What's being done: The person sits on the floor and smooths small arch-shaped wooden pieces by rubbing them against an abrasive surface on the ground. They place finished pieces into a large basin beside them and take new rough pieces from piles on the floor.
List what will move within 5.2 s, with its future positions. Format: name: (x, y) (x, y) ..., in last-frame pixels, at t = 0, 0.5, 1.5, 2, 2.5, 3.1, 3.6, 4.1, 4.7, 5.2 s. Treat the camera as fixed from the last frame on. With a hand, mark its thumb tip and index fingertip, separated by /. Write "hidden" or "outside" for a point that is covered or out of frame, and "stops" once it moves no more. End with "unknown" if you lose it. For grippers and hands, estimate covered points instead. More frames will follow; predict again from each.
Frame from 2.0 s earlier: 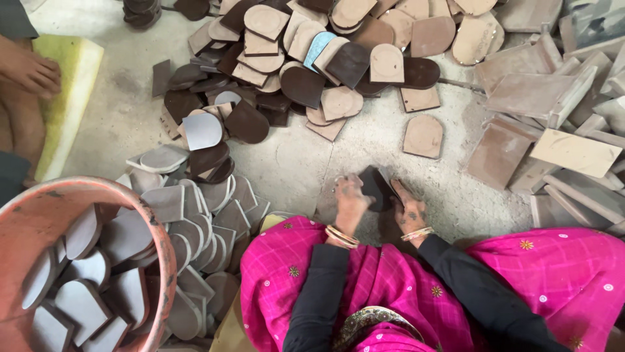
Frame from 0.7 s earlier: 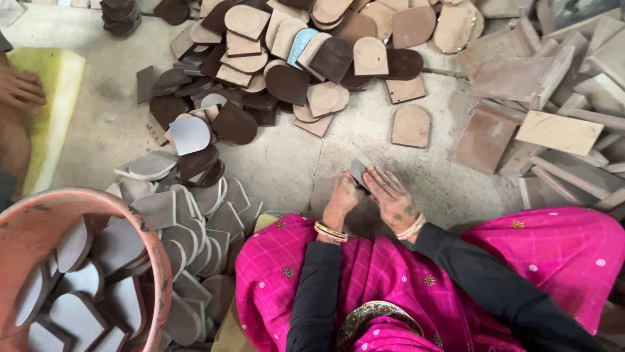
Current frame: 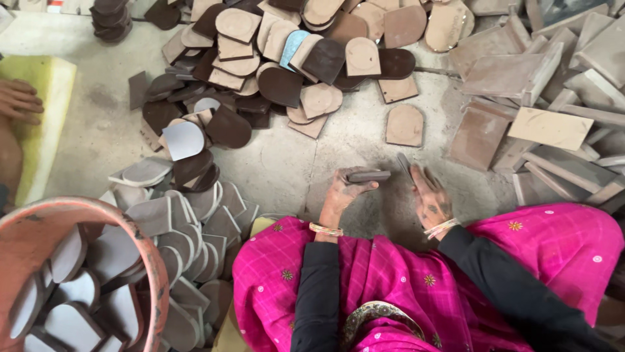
dark arch-shaped wooden piece: (367, 177) (360, 184) (352, 191) (366, 182) (361, 189) (369, 190) (360, 191) (355, 203) stops
small gray sandpaper piece: (405, 166) (355, 167) (339, 179) (382, 167) (356, 173) (347, 187) (361, 167) (349, 187) (358, 171) (358, 176)
left hand: (376, 187)/(376, 174) (378, 192)/(377, 171) (367, 172)/(374, 164) (373, 191)/(373, 177) (368, 197)/(370, 182) (370, 200)/(369, 181) (366, 197)/(366, 181) (360, 212)/(358, 198) (364, 208)/(356, 190) (366, 207)/(358, 190)
right hand: (416, 186)/(413, 162) (372, 196)/(363, 170) (364, 201)/(349, 180) (390, 189)/(390, 167) (382, 192)/(367, 169) (383, 204)/(362, 181) (388, 192)/(372, 167) (381, 212)/(357, 191) (380, 194)/(366, 170) (385, 200)/(368, 175)

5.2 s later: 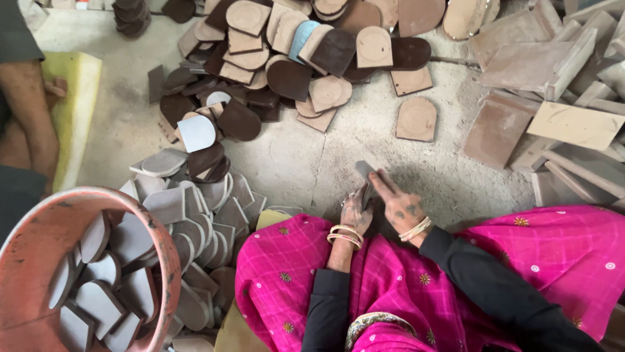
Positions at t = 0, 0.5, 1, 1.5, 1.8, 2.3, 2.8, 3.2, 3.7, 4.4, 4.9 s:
dark arch-shaped wooden piece: (366, 195) (364, 203) (365, 203) (375, 192) (378, 196) (382, 193) (379, 192) (379, 193) (380, 194) (367, 200) (382, 196)
small gray sandpaper piece: (365, 171) (357, 186) (355, 185) (372, 171) (371, 176) (375, 169) (376, 168) (372, 168) (371, 176) (357, 181) (382, 173)
left hand: (374, 202)/(367, 184) (374, 216)/(365, 187) (366, 215)/(364, 192) (379, 202)/(377, 177) (383, 204)/(377, 183) (379, 210)/(379, 178) (381, 207)/(379, 178) (381, 206)/(377, 182) (383, 204)/(379, 189) (374, 208)/(367, 197) (382, 205)/(377, 190)
right hand: (393, 195)/(376, 170) (389, 211)/(367, 188) (390, 210)/(369, 187) (398, 199)/(383, 174) (396, 206)/(383, 174) (399, 195)/(385, 167) (396, 197)/(383, 167) (395, 200)/(382, 170) (397, 206)/(382, 177) (386, 206)/(369, 178) (399, 208)/(395, 179)

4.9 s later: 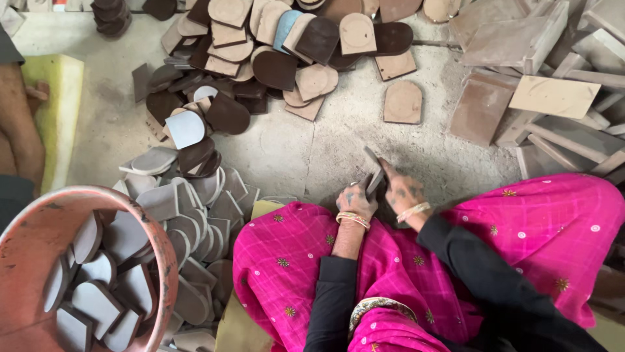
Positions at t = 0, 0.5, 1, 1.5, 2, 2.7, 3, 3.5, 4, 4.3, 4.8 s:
small gray sandpaper piece: (373, 158) (376, 163) (373, 159) (361, 171) (380, 163) (363, 171) (363, 166) (364, 161) (359, 161) (355, 172) (370, 152)
right hand: (391, 192)/(385, 163) (387, 179)/(385, 169) (389, 185)/(380, 165) (390, 197)/(372, 173) (392, 185)/(391, 168) (387, 190)/(367, 166) (388, 186)/(372, 162) (389, 187)/(372, 159) (387, 187)/(374, 156) (386, 187)/(364, 159) (395, 182)/(378, 151)

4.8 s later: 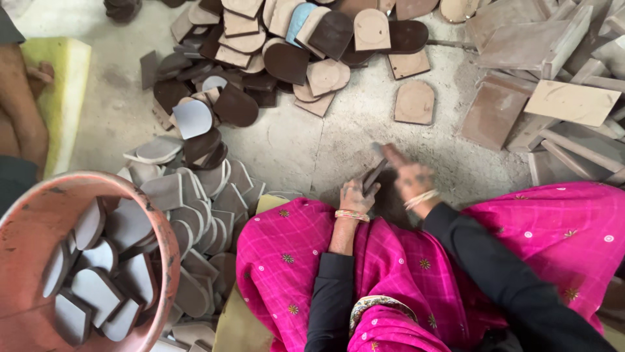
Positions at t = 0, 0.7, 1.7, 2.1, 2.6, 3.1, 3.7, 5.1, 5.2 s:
dark arch-shaped wooden piece: (373, 175) (373, 183) (385, 167) (390, 169) (385, 174) (387, 171) (378, 179) (367, 174) (371, 175)
small gray sandpaper piece: (379, 151) (369, 170) (406, 160) (406, 164) (386, 158) (403, 160) (373, 161) (365, 163) (381, 163)
left hand: (375, 187)/(371, 171) (377, 189)/(373, 180) (388, 174)/(382, 165) (384, 178)/(381, 166) (381, 180)/(382, 169) (381, 179)/(384, 167) (380, 183)/(377, 176) (370, 182)/(364, 177) (375, 180)/(366, 174)
right hand: (403, 182)/(387, 150) (401, 189)/(382, 160) (411, 178)/(406, 147) (411, 175)/(406, 152) (408, 181)/(397, 148) (407, 178)/(406, 148) (396, 186)/(382, 157) (385, 187)/(372, 158) (391, 183)/(381, 154)

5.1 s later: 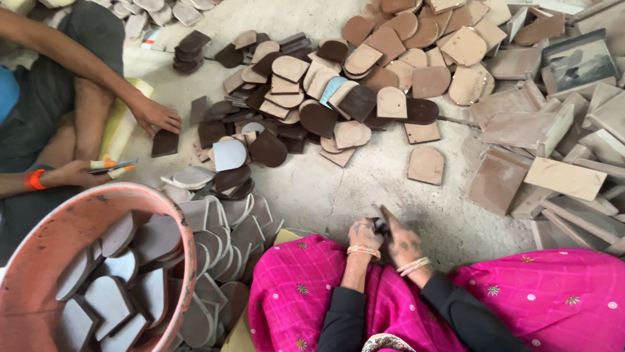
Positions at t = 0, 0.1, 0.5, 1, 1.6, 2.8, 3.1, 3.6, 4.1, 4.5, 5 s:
dark arch-shaped wooden piece: (378, 225) (382, 226) (378, 212) (378, 212) (384, 211) (373, 205) (386, 205) (376, 203) (372, 204) (370, 201) (367, 202)
small gray sandpaper piece: (378, 212) (392, 215) (385, 211) (370, 220) (368, 216) (367, 220) (365, 206) (355, 204) (351, 210) (354, 208) (363, 191)
left hand: (380, 232)/(375, 228) (386, 231)/(378, 224) (357, 194)/(380, 199) (338, 198)/(371, 191) (345, 196)/(374, 190) (344, 196)/(373, 178) (353, 195)/(377, 184) (342, 199)/(363, 175) (340, 198)/(360, 174) stops
right hand: (395, 238)/(385, 208) (401, 236)/(393, 206) (388, 228)/(389, 206) (375, 244)/(372, 214) (372, 240)/(368, 212) (380, 247)/(368, 220) (370, 224)/(361, 199) (361, 229)/(356, 199) (363, 237)/(351, 203) (367, 231)/(354, 201) (362, 222)/(358, 194)

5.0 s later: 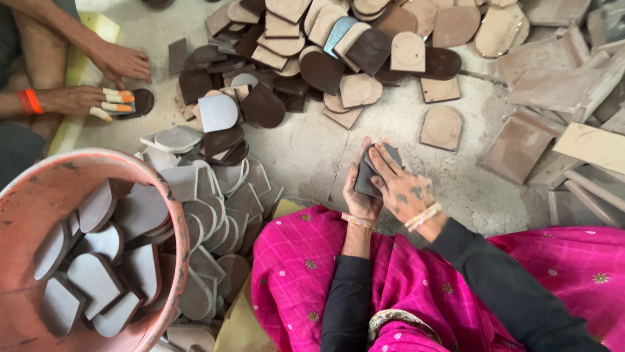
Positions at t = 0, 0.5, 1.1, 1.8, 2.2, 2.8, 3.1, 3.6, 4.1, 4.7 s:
dark arch-shaped wooden piece: (377, 171) (372, 169) (372, 183) (376, 189) (382, 180) stops
small gray sandpaper piece: (374, 159) (363, 168) (381, 161) (419, 198) (397, 201) (395, 189) (395, 182) (386, 173) (376, 172) (378, 160)
left hand: (349, 162)/(366, 137) (342, 165)/(360, 139) (356, 168)/(367, 138) (376, 186)/(360, 158) (376, 206)/(357, 167) (376, 207)/(359, 166) (378, 207)/(358, 166) (375, 200)/(360, 182) (362, 198)/(364, 191) (372, 199)/(366, 193)
right hand: (371, 193)/(368, 162) (369, 185)/(367, 151) (381, 181)/(386, 150) (418, 209)/(418, 188) (404, 222)/(397, 197) (408, 209)/(399, 183) (407, 206)/(400, 177) (392, 191)/(390, 168) (392, 191)/(379, 165) (387, 176)/(382, 155)

